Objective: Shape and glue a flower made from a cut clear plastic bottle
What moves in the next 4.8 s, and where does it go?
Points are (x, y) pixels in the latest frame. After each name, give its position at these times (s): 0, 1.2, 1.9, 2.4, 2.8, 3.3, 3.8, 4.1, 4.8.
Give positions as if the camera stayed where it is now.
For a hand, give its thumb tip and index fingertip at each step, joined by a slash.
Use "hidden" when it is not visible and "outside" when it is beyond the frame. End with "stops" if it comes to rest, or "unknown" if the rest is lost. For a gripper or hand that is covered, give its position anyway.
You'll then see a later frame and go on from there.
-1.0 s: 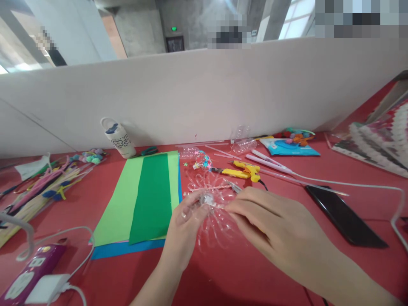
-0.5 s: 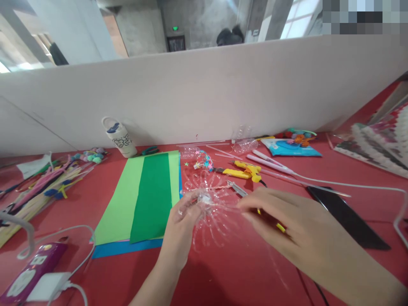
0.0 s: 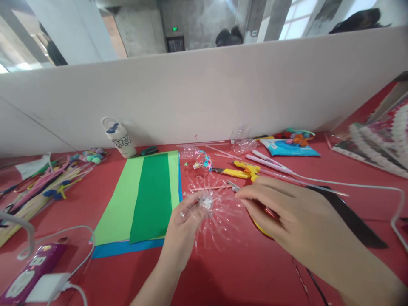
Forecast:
clear plastic bottle flower: (207, 205) (209, 208) (211, 209) (212, 208) (211, 208) (211, 208) (208, 206) (197, 192) (207, 182)
left hand: (207, 203)/(207, 194) (212, 206)/(211, 197) (210, 207)/(212, 199) (205, 204)/(206, 198) (204, 202)/(205, 198) (205, 203)/(206, 198) (202, 202)/(206, 195) (196, 187)/(197, 184) (209, 176)/(209, 175)
right hand: (250, 198)/(241, 204) (253, 197)/(237, 195) (256, 200)/(233, 193) (256, 207)/(236, 202) (254, 215)/(235, 213) (259, 217)/(238, 219) (249, 213)/(232, 217) (230, 196)/(217, 199) (236, 190)/(221, 194)

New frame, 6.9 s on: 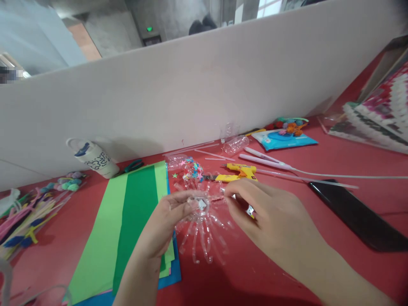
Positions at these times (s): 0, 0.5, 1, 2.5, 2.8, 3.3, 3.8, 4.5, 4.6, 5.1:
clear plastic bottle flower: (202, 207) (199, 198) (202, 200) (203, 202) (204, 202) (194, 196) (191, 193) (182, 189) stops
left hand: (199, 202)/(203, 193) (195, 191)/(199, 186) (199, 192)/(200, 188) (198, 192)/(204, 192) (200, 193)/(204, 191) (189, 187)/(193, 186) (186, 185)/(188, 182) (175, 181)/(178, 179) stops
right hand: (234, 199)/(230, 204) (229, 203)/(220, 204) (225, 202)/(216, 206) (228, 197)/(217, 190) (229, 197)/(215, 187) (237, 198)/(231, 203) (235, 197)/(224, 200) (232, 206)/(224, 209) (228, 213)/(218, 219) (224, 223)/(207, 218)

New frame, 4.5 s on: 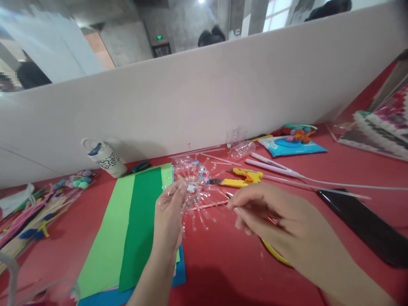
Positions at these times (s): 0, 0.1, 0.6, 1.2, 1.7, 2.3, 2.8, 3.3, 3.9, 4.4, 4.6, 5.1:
clear plastic bottle flower: (191, 190) (192, 191) (193, 191) (192, 191) (195, 192) (189, 192) (188, 190) (186, 190) (190, 193) (198, 208) (196, 209) (190, 215)
left hand: (185, 183)/(187, 181) (187, 184)/(189, 182) (187, 184)/(189, 182) (188, 183)/(190, 183) (191, 186)/(193, 180) (185, 183)/(188, 182) (182, 182)/(185, 181) (181, 181)/(183, 181) (193, 189)/(190, 187) (202, 198)/(201, 202) (197, 199)/(198, 202) (185, 207)/(188, 205)
right hand: (241, 208)/(234, 211) (238, 215)/(228, 221) (233, 225)/(216, 220) (237, 223)/(213, 217) (233, 220)/(208, 210) (240, 224)/(222, 209) (242, 227)/(218, 216) (253, 227)/(231, 213) (237, 237)/(216, 234) (219, 230)/(213, 240) (226, 232)/(213, 236) (230, 230)/(214, 234)

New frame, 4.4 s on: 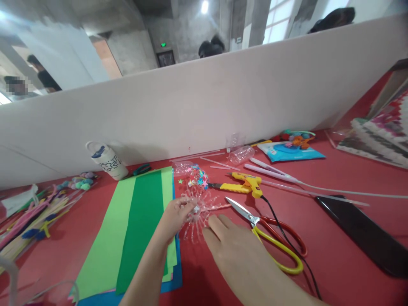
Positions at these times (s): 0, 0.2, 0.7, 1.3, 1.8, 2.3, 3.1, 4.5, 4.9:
clear plastic bottle flower: (196, 211) (194, 213) (189, 218) (189, 203) (194, 202) (192, 201) (189, 199) (196, 203) (196, 204)
left hand: (200, 201)/(200, 205) (195, 202)/(196, 205) (184, 210)/(187, 208) (184, 194)/(187, 191) (199, 195)/(199, 195) (195, 191)/(196, 190) (196, 197)/(192, 188) (201, 202)/(197, 194) (203, 202)/(200, 195)
right hand: (216, 233)/(210, 243) (222, 235)/(210, 239) (226, 234)/(211, 237) (232, 227)/(216, 231) (230, 215)/(220, 226) (232, 217)/(220, 227) (224, 221)/(217, 229) (230, 223)/(224, 233) (228, 224)/(222, 235)

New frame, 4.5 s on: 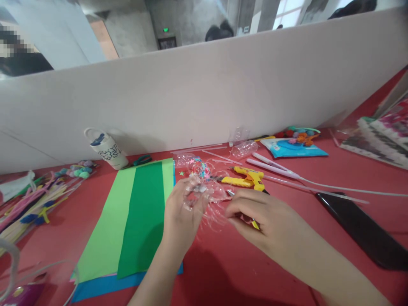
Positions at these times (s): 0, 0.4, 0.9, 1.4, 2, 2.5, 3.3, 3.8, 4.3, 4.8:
clear plastic bottle flower: (201, 194) (201, 195) (206, 196) (216, 202) (215, 219) (208, 240) stops
left hand: (206, 193)/(202, 185) (208, 193)/(205, 186) (213, 195)/(211, 192) (212, 214)/(223, 202) (218, 228)/(217, 220) (201, 239)/(204, 231) (198, 236)/(203, 239) (197, 236)/(199, 239) (201, 227)/(202, 232) (201, 227)/(201, 231)
right hand: (235, 214)/(230, 224) (234, 216)/(228, 226) (234, 213)/(221, 224) (238, 212)/(234, 220) (227, 217)/(223, 223) (210, 233)/(206, 235) (224, 230)/(219, 237) (226, 213)/(224, 218) (225, 224)/(221, 229) (217, 254)/(212, 258)

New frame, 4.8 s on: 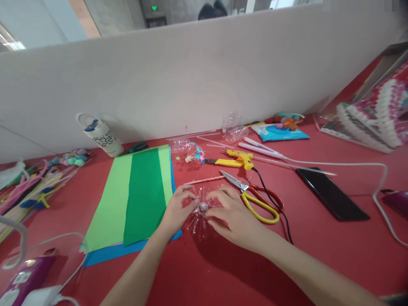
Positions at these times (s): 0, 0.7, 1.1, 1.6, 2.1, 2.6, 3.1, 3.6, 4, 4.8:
left hand: (197, 199)/(197, 203) (193, 202)/(196, 195) (203, 218)/(210, 218) (202, 216)/(207, 217) (200, 212)/(203, 215) (191, 201)/(190, 202) (193, 198)/(194, 201) (194, 201)/(195, 201) (195, 200)/(194, 203) (191, 200)/(193, 200)
right hand: (211, 217)/(207, 221) (210, 217)/(209, 218) (210, 217)/(208, 218) (212, 215)/(208, 214) (212, 211)/(208, 211) (213, 209)/(210, 211) (218, 191)/(213, 195) (209, 193)/(207, 196) (211, 194)/(212, 199) (210, 194)/(210, 198)

